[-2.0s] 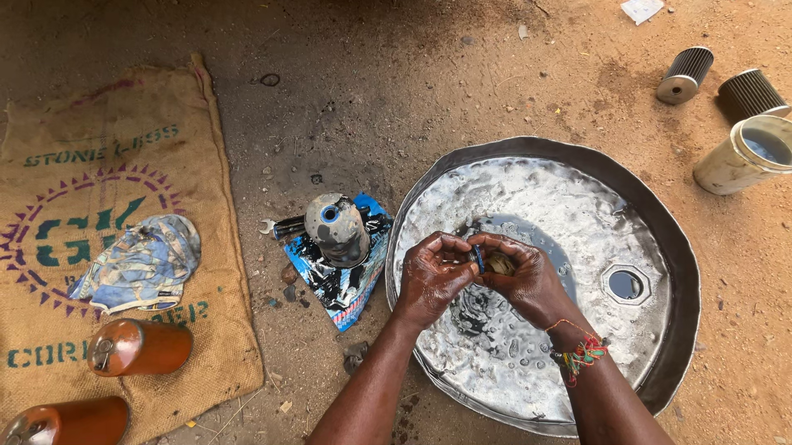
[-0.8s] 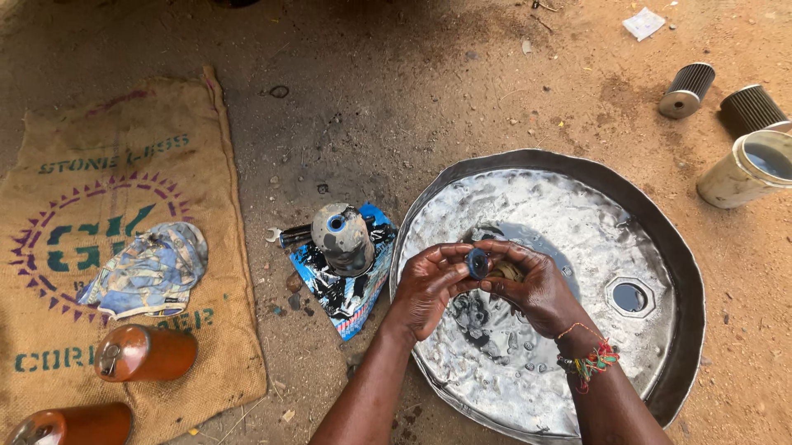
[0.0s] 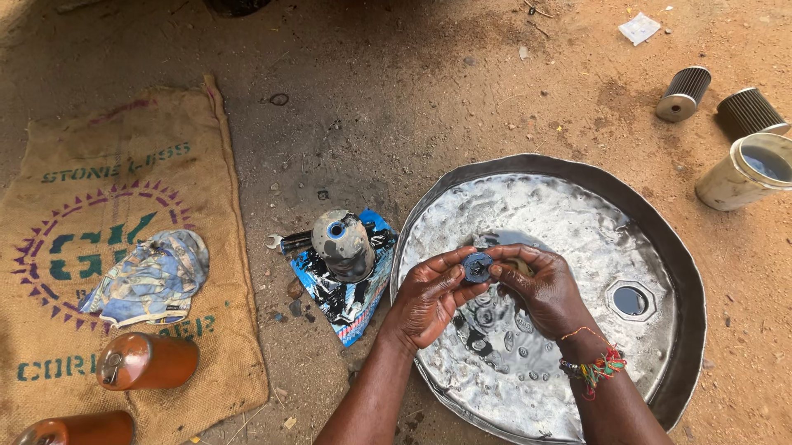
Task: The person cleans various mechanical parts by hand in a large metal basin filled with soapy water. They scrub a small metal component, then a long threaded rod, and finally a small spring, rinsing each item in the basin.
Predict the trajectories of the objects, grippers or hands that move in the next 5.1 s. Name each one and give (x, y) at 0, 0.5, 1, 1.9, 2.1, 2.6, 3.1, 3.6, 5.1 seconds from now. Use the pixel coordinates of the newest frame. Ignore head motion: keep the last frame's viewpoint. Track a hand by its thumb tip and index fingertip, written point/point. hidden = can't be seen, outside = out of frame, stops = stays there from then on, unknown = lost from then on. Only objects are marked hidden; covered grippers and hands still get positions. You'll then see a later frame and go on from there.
small round metal cap with blue seal: (478, 267) (478, 270) (472, 267) (465, 290) (458, 294) (462, 277) (469, 272) (473, 276) (488, 273)
small wet olive scrubbing rag: (517, 266) (521, 269) (509, 256) (495, 274) (497, 285) (488, 277) (501, 276) (501, 279) (515, 279)
left hand: (459, 269)/(472, 252) (461, 272)/(474, 256) (457, 270)/(467, 252) (489, 290)/(487, 281) (467, 273)/(466, 272) (453, 265)/(470, 250) (462, 267)/(471, 264) (467, 268)/(471, 280) (485, 285)/(482, 261)
right hand: (493, 271)/(489, 256) (499, 266)/(491, 258) (515, 253)/(508, 235) (503, 253)/(498, 249) (488, 277)/(489, 276) (478, 286)/(477, 277) (483, 282)/(483, 271) (482, 283)/(480, 271) (493, 281)/(489, 275)

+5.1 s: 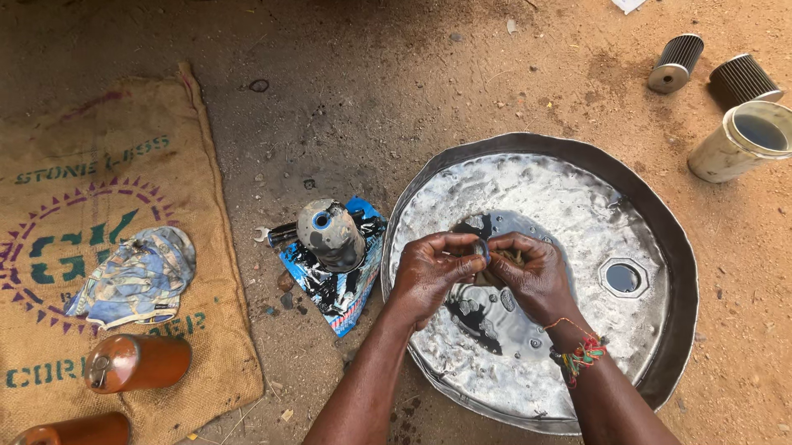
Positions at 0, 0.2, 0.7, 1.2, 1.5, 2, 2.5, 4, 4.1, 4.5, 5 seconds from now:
small round metal cap with blue seal: (483, 253) (469, 267) (448, 269) (458, 269) (454, 270) (458, 256) (452, 246) (454, 267) (453, 264) (463, 261) (469, 254)
small wet olive scrubbing rag: (511, 258) (494, 269) (504, 267) (514, 265) (481, 239) (518, 245) (480, 233) (467, 232) (463, 223) (510, 236) (499, 260)
left hand: (480, 266)/(476, 241) (473, 289)/(468, 256) (463, 283)/(456, 254) (467, 284)/(460, 265) (471, 278)/(469, 264) (481, 273)/(472, 237) (446, 245)/(458, 239) (465, 273)/(467, 258) (443, 253)/(457, 251) (471, 269)/(466, 245) (472, 258)/(467, 234)
right hand: (488, 261)/(484, 255) (481, 265)/(474, 265) (495, 305)/(488, 295) (515, 242)/(506, 239) (460, 230)/(457, 239) (515, 216)/(486, 219) (483, 245)/(474, 215) (453, 223)/(447, 236) (455, 218)/(448, 235) (516, 214)/(499, 209) (483, 257)/(472, 254)

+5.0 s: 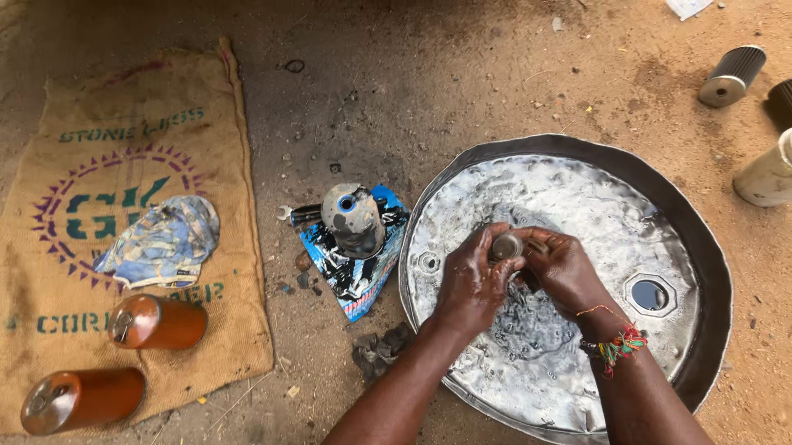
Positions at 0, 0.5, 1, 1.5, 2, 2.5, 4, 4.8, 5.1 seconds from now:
small round metal cap with blue seal: (505, 247) (521, 247) (514, 247) (525, 251) (498, 310) (238, 376) (216, 351) stops
small wet olive scrubbing rag: (533, 257) (542, 246) (551, 240) (551, 242) (524, 262) (516, 304) (514, 289) (506, 276) (504, 271)
long threaded metal rod: (306, 211) (306, 211) (306, 211) (306, 211) (306, 211) (306, 211) (274, 183) (475, 271) (502, 302)
left hand: (509, 251)/(505, 227) (516, 266)/(518, 237) (492, 245)/(509, 228) (514, 268)/(519, 238) (504, 318)/(499, 307) (249, 373)/(245, 380) (265, 239)/(267, 237) (459, 306)/(462, 308) (482, 315)/(483, 332)
right hand: (518, 252)/(506, 248) (524, 252)/(514, 230) (528, 252)/(520, 232) (531, 250)/(524, 232) (505, 277)/(504, 267) (502, 311)/(499, 298) (498, 298)/(517, 268) (485, 293)/(484, 284) (494, 261)/(489, 269)

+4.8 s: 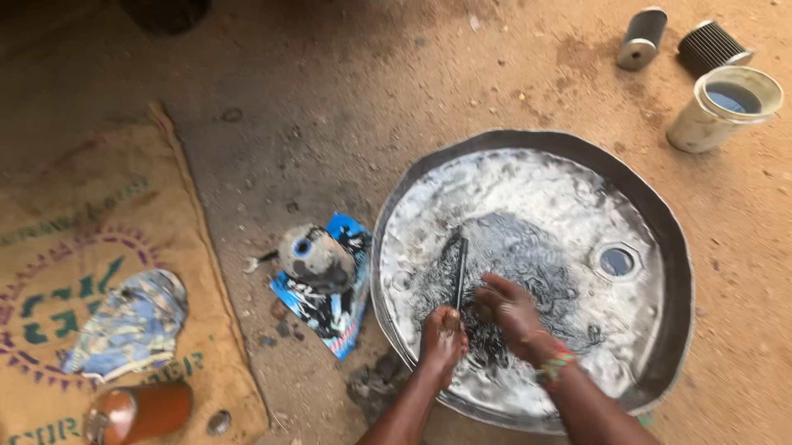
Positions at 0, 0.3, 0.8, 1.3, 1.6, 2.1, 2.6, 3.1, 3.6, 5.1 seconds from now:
small wet olive scrubbing rag: (501, 268) (497, 263) (473, 271) (485, 243) (488, 249) (488, 254) (424, 274) (429, 284) (495, 283) (459, 264)
long threaded metal rod: (460, 282) (491, 312) (468, 284) (484, 285) (486, 289) (478, 302) (436, 271) (420, 260) (426, 267) (471, 297)
left hand: (458, 313)/(463, 313) (482, 319)/(488, 336) (456, 314)/(463, 324) (472, 309)/(479, 326) (479, 307)/(478, 309) (480, 313)/(481, 323) (444, 285)/(451, 285) (424, 265)/(423, 265) (432, 270)/(434, 265) (484, 297)/(479, 304)
right hand: (483, 292)/(481, 282) (485, 255)/(482, 263) (490, 273)/(495, 268) (490, 208)/(486, 229) (492, 198)/(492, 232) (476, 226)/(481, 254) (487, 252)/(489, 251) (428, 294)/(420, 280) (499, 296)/(501, 274) (447, 234)/(471, 256)

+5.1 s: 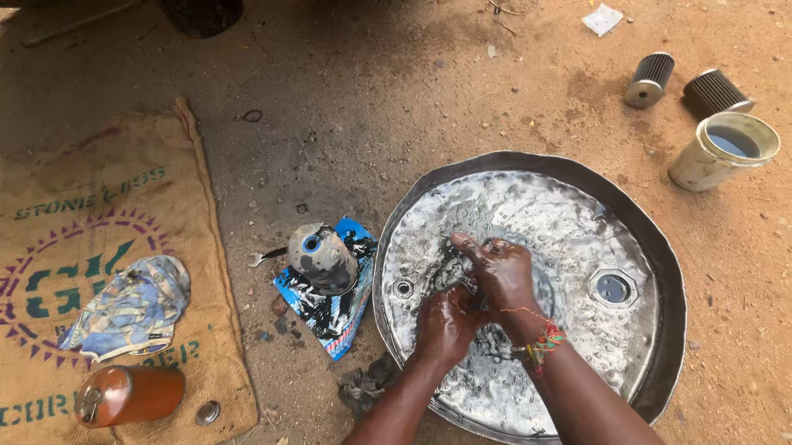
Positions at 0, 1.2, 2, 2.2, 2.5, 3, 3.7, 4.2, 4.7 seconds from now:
small wet olive scrubbing rag: (468, 268) (472, 270) (461, 322) (457, 316) (453, 308) (474, 317) (432, 276) (466, 245) (486, 238)
long threaded metal rod: (476, 299) (483, 290) (449, 264) (439, 260) (429, 256) (407, 265) (466, 321) (478, 296) (487, 289)
left hand: (486, 303)/(481, 310) (467, 292)/(477, 254) (458, 268)/(462, 271) (456, 262)/(445, 270) (443, 258)/(441, 255) (400, 253)/(395, 252) (463, 304)/(466, 302) (481, 296)/(489, 297) (498, 304)/(487, 306)
right hand: (459, 240)/(479, 262) (453, 274)/(453, 276) (448, 322)/(459, 332) (447, 304)/(462, 312) (446, 302)/(460, 293) (487, 314)/(475, 295) (416, 255)/(438, 273) (480, 205)/(477, 235) (503, 198)/(484, 226)

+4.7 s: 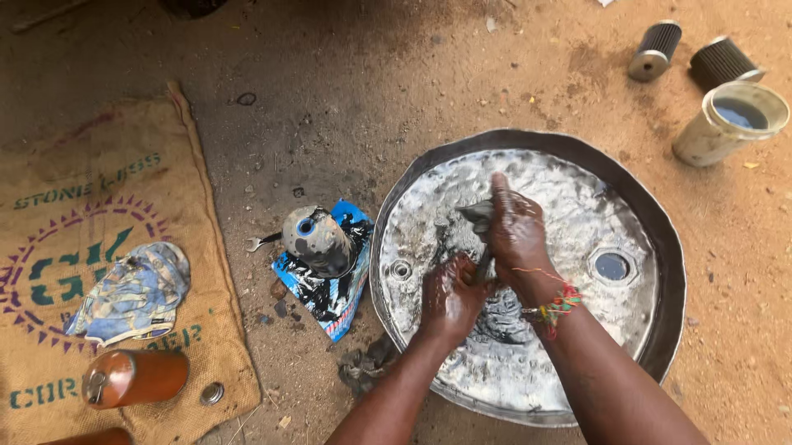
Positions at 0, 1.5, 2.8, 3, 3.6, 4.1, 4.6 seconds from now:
small wet olive scrubbing rag: (479, 218) (464, 238) (521, 201) (498, 252) (482, 237) (481, 239) (485, 279)
long threaded metal rod: (483, 269) (484, 248) (471, 279) (467, 285) (470, 277) (478, 277) (456, 301)
left hand: (493, 285)/(483, 287) (475, 278)/(483, 279) (470, 289)/(480, 286) (466, 289)/(477, 283) (467, 290)/(463, 283) (474, 289)/(479, 293) (449, 283)/(468, 293)
right hand: (496, 176)/(478, 206) (479, 222)/(472, 235) (509, 198)/(502, 207) (492, 245)/(495, 246) (479, 207)/(478, 220) (487, 202)/(474, 221) (482, 289)/(488, 281)

